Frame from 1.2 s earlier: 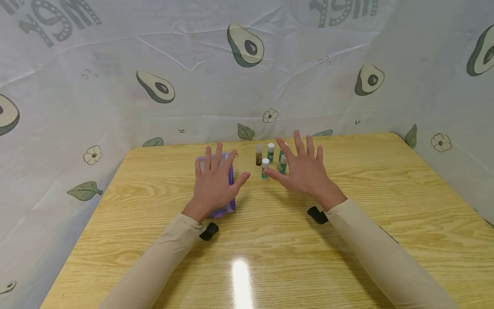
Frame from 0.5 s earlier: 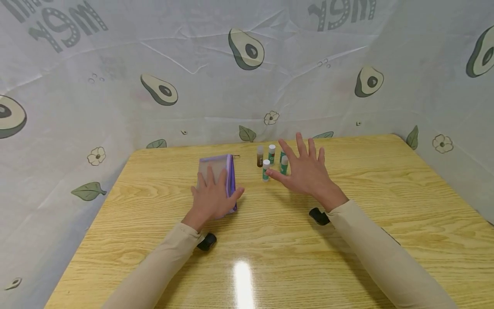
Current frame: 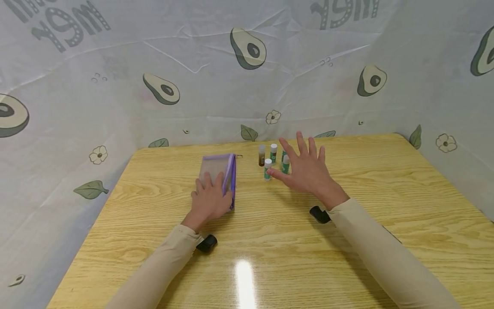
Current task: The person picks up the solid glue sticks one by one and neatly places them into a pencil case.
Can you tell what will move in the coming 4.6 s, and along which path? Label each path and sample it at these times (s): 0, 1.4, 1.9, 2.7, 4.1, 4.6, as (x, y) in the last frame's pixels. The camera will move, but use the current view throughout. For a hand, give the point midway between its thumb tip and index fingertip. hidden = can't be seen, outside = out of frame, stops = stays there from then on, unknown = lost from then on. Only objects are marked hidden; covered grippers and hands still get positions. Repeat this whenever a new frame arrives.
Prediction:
left hand: (231, 180) (218, 175) unknown

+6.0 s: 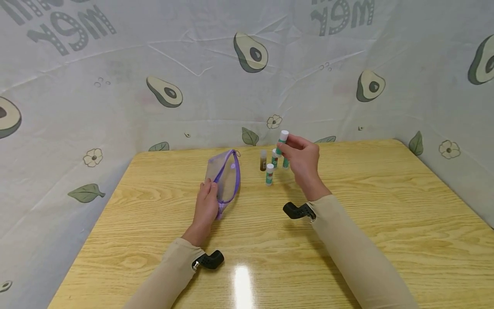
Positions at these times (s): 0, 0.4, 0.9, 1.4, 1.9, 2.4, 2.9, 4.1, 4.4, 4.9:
green glue stick with white cap: (281, 143) (274, 142) (262, 142) (251, 144) (241, 148) (239, 155) (238, 161) (237, 172) (233, 172) (223, 176)
right hand: (286, 138) (278, 138) (267, 138) (255, 140) (246, 144) (243, 151) (242, 157) (244, 165) stops

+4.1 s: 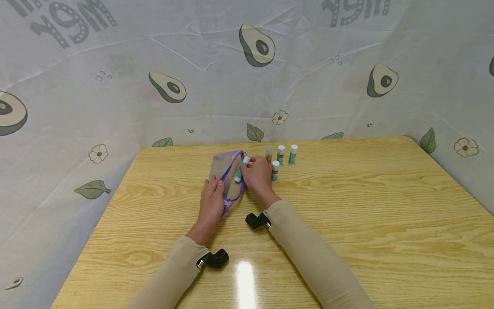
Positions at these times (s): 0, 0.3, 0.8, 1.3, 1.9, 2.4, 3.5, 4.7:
green glue stick with white cap: (242, 170) (238, 169) (228, 174) stops
right hand: (249, 162) (250, 162) (248, 162) (246, 155) (248, 143) (251, 137) (271, 136) (284, 141)

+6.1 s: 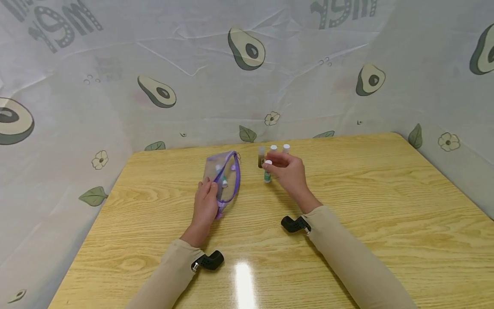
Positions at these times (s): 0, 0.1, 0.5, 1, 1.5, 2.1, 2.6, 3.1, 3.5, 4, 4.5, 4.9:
green glue stick with white cap: (268, 172) (267, 172) (267, 171) (266, 170) (266, 169) (264, 161) (262, 155) (258, 150) (253, 148) (249, 146) (245, 143) (243, 142)
right hand: (270, 159) (269, 161) (269, 162) (270, 165) (270, 163) (268, 156) (266, 150) (262, 145) (258, 142) (253, 140) (250, 139) (248, 137)

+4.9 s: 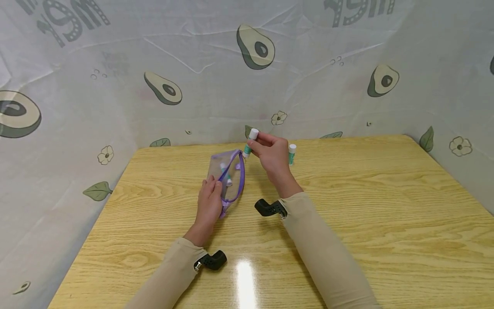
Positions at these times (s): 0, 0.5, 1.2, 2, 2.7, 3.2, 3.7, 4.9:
green glue stick with white cap: (250, 142) (247, 142) (243, 157) (241, 165) (240, 167) (240, 169) (235, 172) (232, 175)
right hand: (256, 137) (252, 137) (247, 152) (246, 159) (247, 162) (246, 163) (245, 163) (244, 152)

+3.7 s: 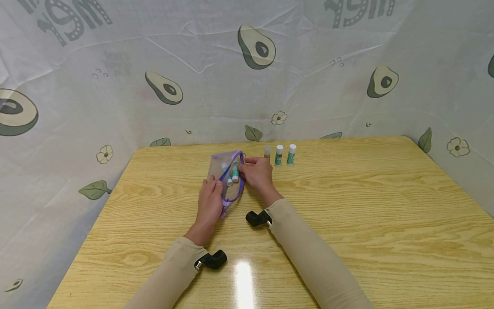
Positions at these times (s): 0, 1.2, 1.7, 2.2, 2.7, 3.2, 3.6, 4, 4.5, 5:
right hand: (245, 162) (244, 152) (244, 142) (250, 136) (258, 132) (266, 129) (273, 130) (287, 126) (306, 123) (309, 124)

